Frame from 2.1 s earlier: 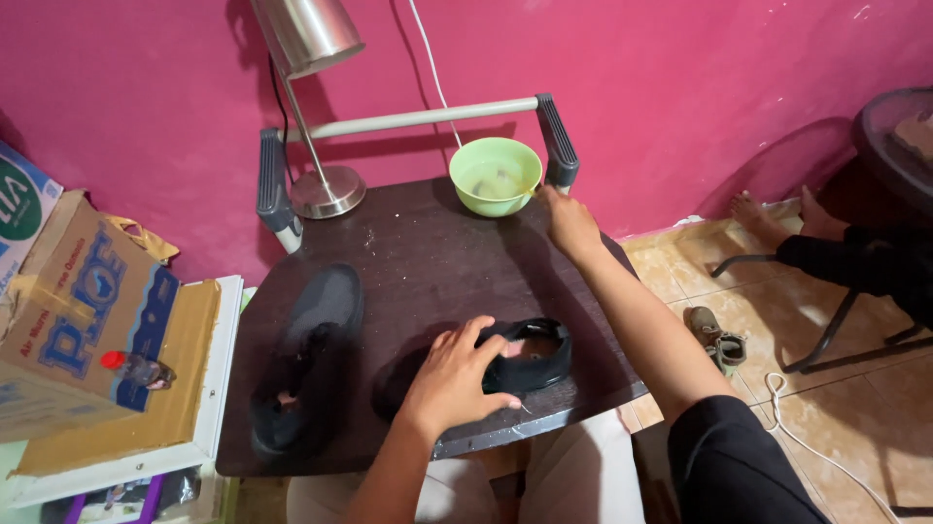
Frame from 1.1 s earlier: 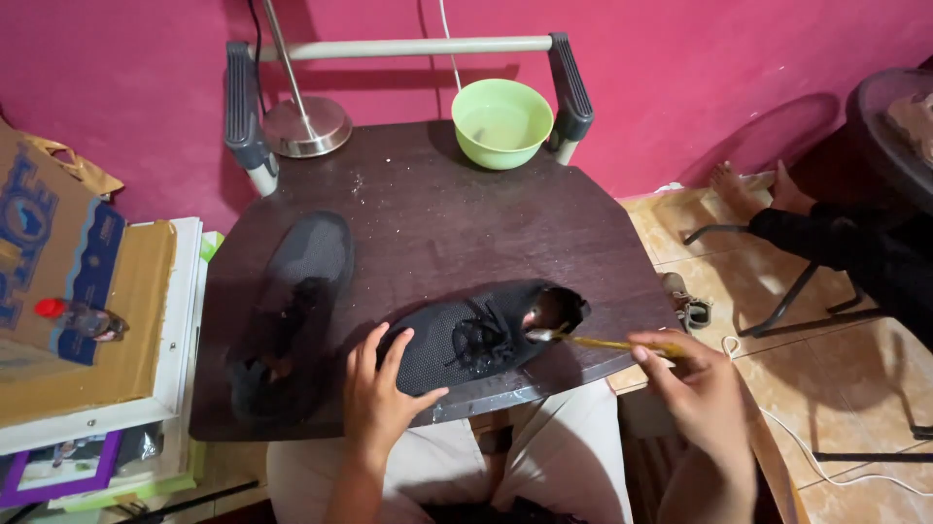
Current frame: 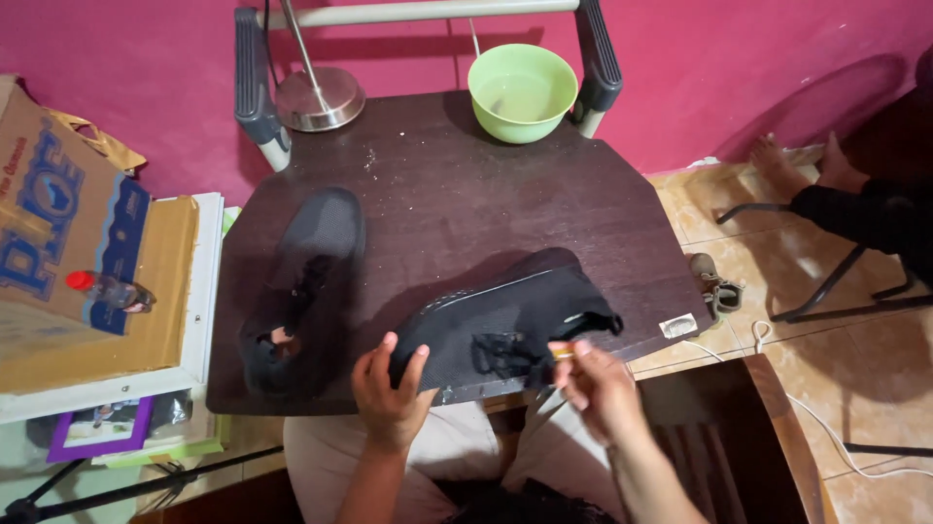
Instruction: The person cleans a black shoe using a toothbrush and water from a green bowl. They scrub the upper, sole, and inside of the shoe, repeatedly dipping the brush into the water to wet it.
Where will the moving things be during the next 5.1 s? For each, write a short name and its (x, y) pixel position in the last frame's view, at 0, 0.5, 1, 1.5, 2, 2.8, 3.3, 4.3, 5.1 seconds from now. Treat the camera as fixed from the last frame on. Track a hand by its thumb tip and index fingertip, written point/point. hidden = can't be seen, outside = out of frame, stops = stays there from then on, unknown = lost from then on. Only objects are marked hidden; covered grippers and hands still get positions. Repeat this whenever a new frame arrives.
yellow toothbrush: (561, 349) (567, 341) (586, 330) (590, 333) hidden hidden hidden (575, 349) (578, 318)
right hand: (600, 336)/(569, 341) (573, 335)/(574, 358) (616, 326)/(583, 324) (586, 333)/(589, 354) (577, 334)/(574, 353) (564, 339)/(579, 365) (564, 343)/(583, 361) (570, 338)/(581, 353) (583, 318)/(576, 337)

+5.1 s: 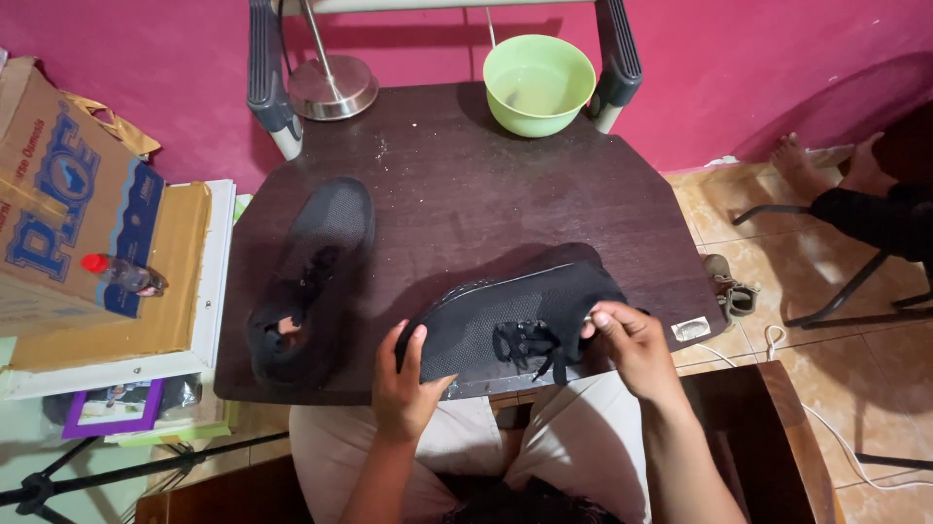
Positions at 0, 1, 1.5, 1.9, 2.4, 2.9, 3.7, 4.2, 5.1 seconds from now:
yellow toothbrush: (589, 319) (600, 339) (612, 333) (615, 330) (609, 318) (592, 317) (609, 310) hidden hidden
right hand: (595, 318)/(587, 338) (628, 342)/(601, 333) (639, 328)/(628, 335) (663, 316)/(629, 327) (670, 311)/(640, 316) (648, 302)/(620, 307) (631, 308)/(608, 309) (585, 327)/(599, 353) (587, 338)/(572, 340)

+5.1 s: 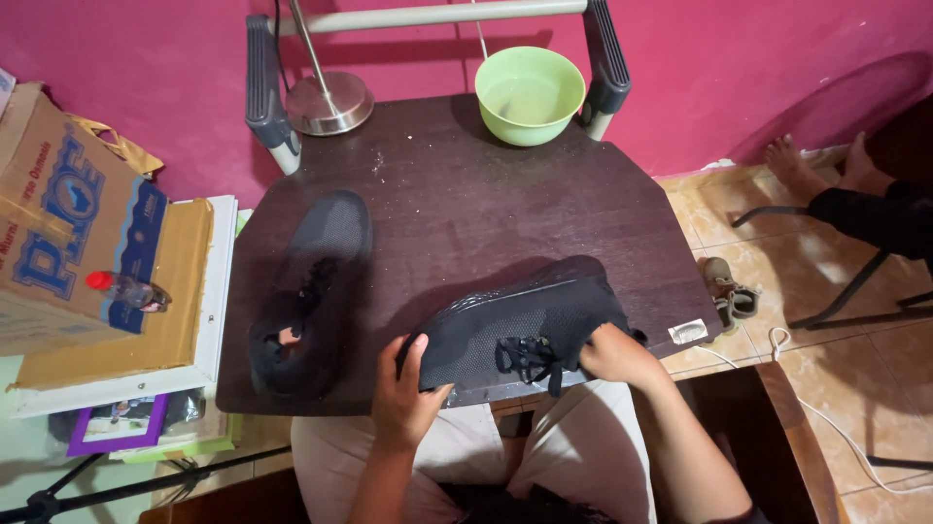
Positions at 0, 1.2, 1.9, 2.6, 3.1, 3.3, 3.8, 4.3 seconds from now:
black knit shoe: (519, 327) (520, 326) (510, 322) (505, 315) (506, 315) (506, 315) (507, 319) (516, 321)
yellow toothbrush: hidden (588, 345) (597, 325) (609, 299) (602, 330) (603, 330) (639, 346) (658, 344)
right hand: (583, 343)/(568, 346) (576, 335)/(587, 364) (619, 317)/(592, 317) (646, 309)/(618, 300) (638, 327)/(612, 319) (643, 327)/(614, 316) (692, 376)/(663, 348) (700, 412)/(668, 394)

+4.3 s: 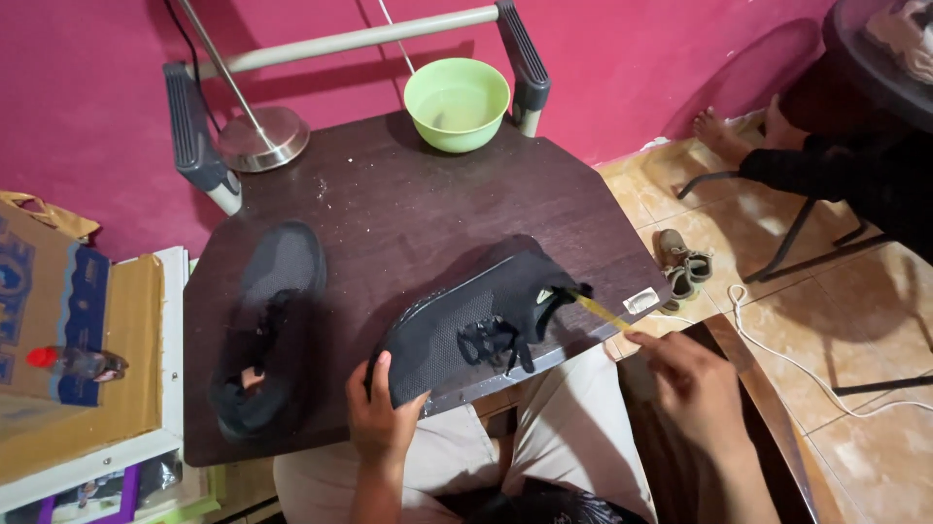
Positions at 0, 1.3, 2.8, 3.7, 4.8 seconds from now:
yellow toothbrush: (606, 316) (624, 363) (550, 324) (582, 300) (599, 302)
right hand: (654, 372)/(623, 361) (650, 397)/(625, 378) (583, 302)/(555, 315) (631, 292)/(611, 298) (662, 299)/(621, 310)

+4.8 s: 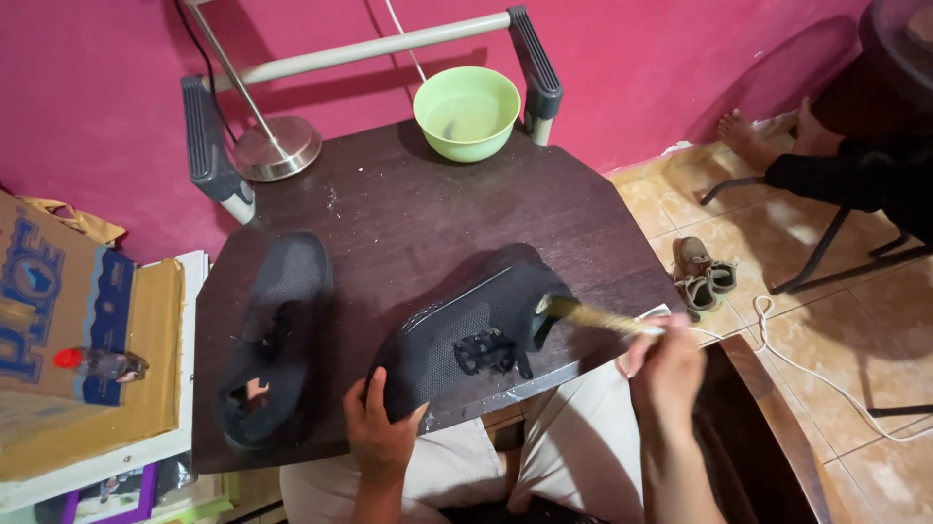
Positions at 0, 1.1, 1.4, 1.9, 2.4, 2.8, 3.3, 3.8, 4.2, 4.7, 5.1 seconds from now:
black knit shoe: (469, 333) (464, 322) (433, 311) (438, 310) (444, 316) stops
yellow toothbrush: (605, 319) (577, 327) (593, 301) (555, 268) (514, 280) (517, 284) (553, 284) (545, 265) (558, 253) (550, 254) (538, 250)
left hand: (424, 392)/(377, 372) (429, 391)/(370, 361) (407, 393)/(357, 332) (491, 301)/(438, 229) (501, 312)/(468, 259) (508, 315)/(473, 263) (507, 313)/(479, 265) (509, 314)/(479, 266) (505, 309)/(477, 262) stops
right hand: (670, 318)/(628, 328) (650, 328)/(628, 337) (659, 316)/(657, 325) (594, 299)/(584, 279) (557, 278)/(545, 277) (555, 284)/(548, 290) (593, 279)/(578, 276) (599, 281)/(590, 284) (605, 262)/(593, 267) (587, 258)/(585, 269) (572, 266)/(568, 270)

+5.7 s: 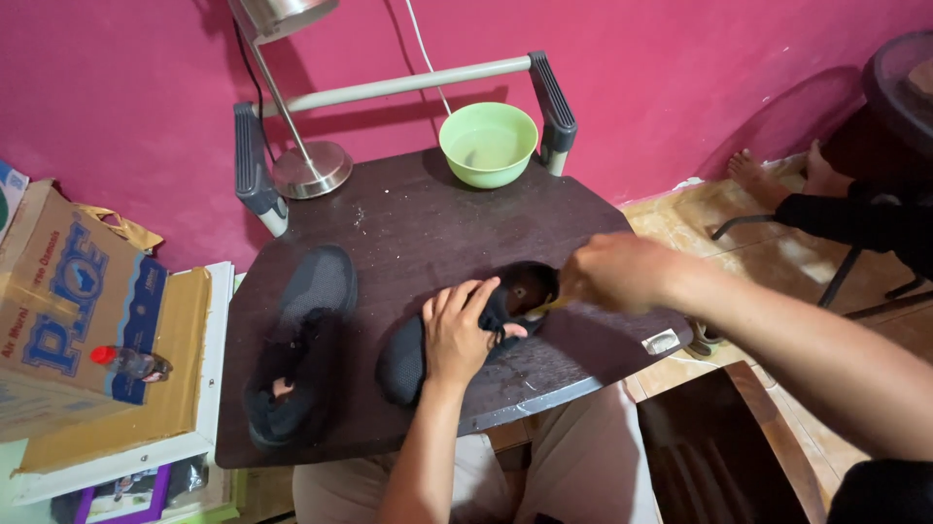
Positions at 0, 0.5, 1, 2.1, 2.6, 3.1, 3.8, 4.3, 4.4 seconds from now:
yellow toothbrush: (544, 307) (533, 271) (539, 281) (534, 289) (519, 287) (538, 316) (542, 274) (543, 294) (549, 321)
right hand: (569, 295)/(568, 298) (564, 285)/(561, 289) (554, 273)/(553, 282) (544, 284)/(544, 294) (566, 292)/(558, 293) (562, 311)/(565, 323) (585, 291)/(574, 289) (561, 283)/(562, 301) (586, 301)/(576, 324)

